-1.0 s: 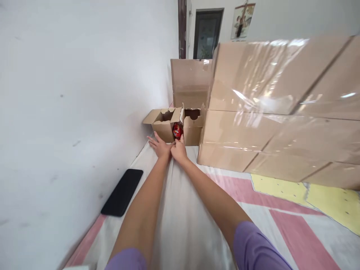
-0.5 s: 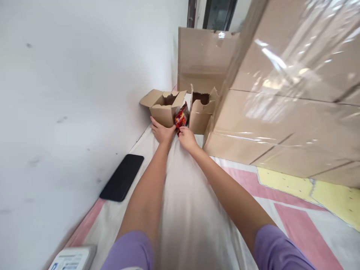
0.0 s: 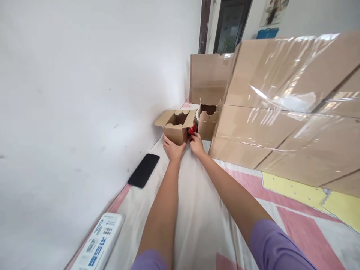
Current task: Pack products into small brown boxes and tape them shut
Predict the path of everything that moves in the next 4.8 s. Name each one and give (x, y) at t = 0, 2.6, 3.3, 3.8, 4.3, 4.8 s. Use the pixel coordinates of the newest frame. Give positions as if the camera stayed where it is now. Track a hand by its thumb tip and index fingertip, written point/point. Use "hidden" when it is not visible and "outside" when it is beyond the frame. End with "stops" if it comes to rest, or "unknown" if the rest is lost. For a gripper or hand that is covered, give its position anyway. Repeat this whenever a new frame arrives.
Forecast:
small brown box with glossy taped flaps: (177, 127) outside outside outside outside outside
red snack packet: (193, 130) outside outside outside hidden hidden
left hand: (184, 143)/(163, 134) outside/(269, 222) outside/(266, 219) outside/(268, 220) outside/(337, 214) outside
right hand: (191, 139)/(187, 135) outside outside unknown

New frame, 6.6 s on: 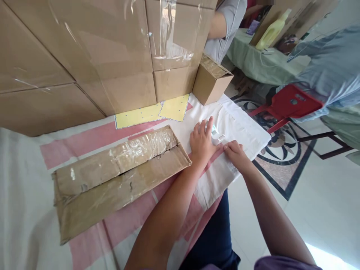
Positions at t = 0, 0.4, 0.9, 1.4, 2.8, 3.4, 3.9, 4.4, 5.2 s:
small brown box with glossy taped flaps: (121, 178) (121, 178) (121, 178) (121, 178) (122, 173) (118, 179) (112, 188) (120, 186) (117, 179)
strip of clear tape: hidden (234, 151) (254, 156) hidden (76, 191) (71, 201) (54, 219) (79, 224) hidden
left hand: (220, 141)/(212, 117) (225, 142)/(223, 122) (250, 155)/(243, 161) unknown
right hand: (223, 145)/(224, 151) (238, 153)/(236, 156) (253, 162)/(246, 163) (169, 161)/(160, 133) (139, 159)/(119, 147) (127, 175)/(115, 155) (122, 174)/(115, 161) (124, 175)/(118, 164) unknown

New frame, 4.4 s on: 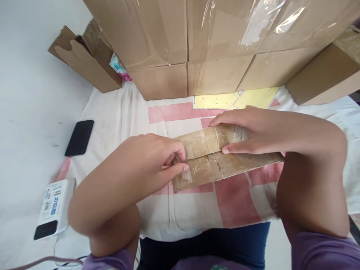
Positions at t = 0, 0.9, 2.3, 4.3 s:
small brown box with glossy taped flaps: (219, 155) (212, 149) hidden hidden
small brown box with torn marks on flaps: (87, 60) (87, 60) (87, 60) (78, 53)
pastel blue and pink wipes pack: (119, 67) (119, 67) (119, 67) (102, 51)
left hand: (180, 164)/(177, 167) (175, 149)/(161, 142) (181, 120)/(171, 123) (109, 73)/(77, 72)

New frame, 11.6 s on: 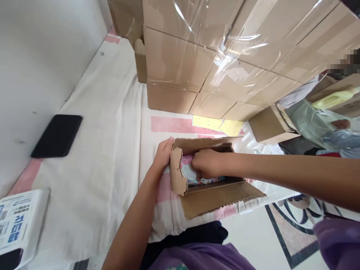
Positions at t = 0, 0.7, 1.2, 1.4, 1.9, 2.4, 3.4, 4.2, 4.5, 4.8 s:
small brown box with torn marks on flaps: (209, 176) (211, 179) (213, 180) (214, 180) (217, 180) (212, 178) (212, 184) (208, 182) stops
pastel blue and pink wipes pack: (198, 171) (198, 170) (205, 173) stops
right hand: (198, 180)/(200, 173) (200, 174)/(204, 175) (221, 177)/(214, 175) (281, 176)/(272, 172) (272, 181)/(240, 173) (252, 180)/(253, 161) (255, 185)/(259, 175) (263, 163)/(264, 166) (272, 170)/(270, 173) (265, 172)/(264, 178)

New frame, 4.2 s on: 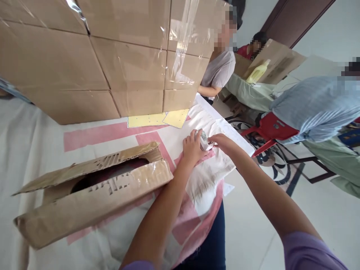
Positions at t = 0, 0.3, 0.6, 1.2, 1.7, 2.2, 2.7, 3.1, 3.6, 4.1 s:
small brown box with torn marks on flaps: (98, 191) (98, 191) (98, 191) (98, 191) (98, 191) (98, 191) (118, 181) (121, 178) stops
strip of clear tape: hidden hidden hidden (211, 152) (216, 168) (138, 216) (75, 199) (78, 185) (81, 186) (85, 186)
left hand: (208, 152)/(201, 131) (209, 151)/(200, 130) (209, 150)/(201, 130) (209, 151)/(201, 131) (212, 170)/(214, 163) (130, 214)/(138, 211) (63, 204)/(64, 209) (72, 186)/(70, 194) (75, 187)/(74, 193) (82, 191)/(78, 191)
right hand: (207, 140)/(210, 142) (212, 143)/(213, 147) (211, 148)/(213, 153) (210, 154)/(214, 159) (217, 173)/(213, 176) (183, 187)/(183, 187) (149, 181)/(140, 173) stops

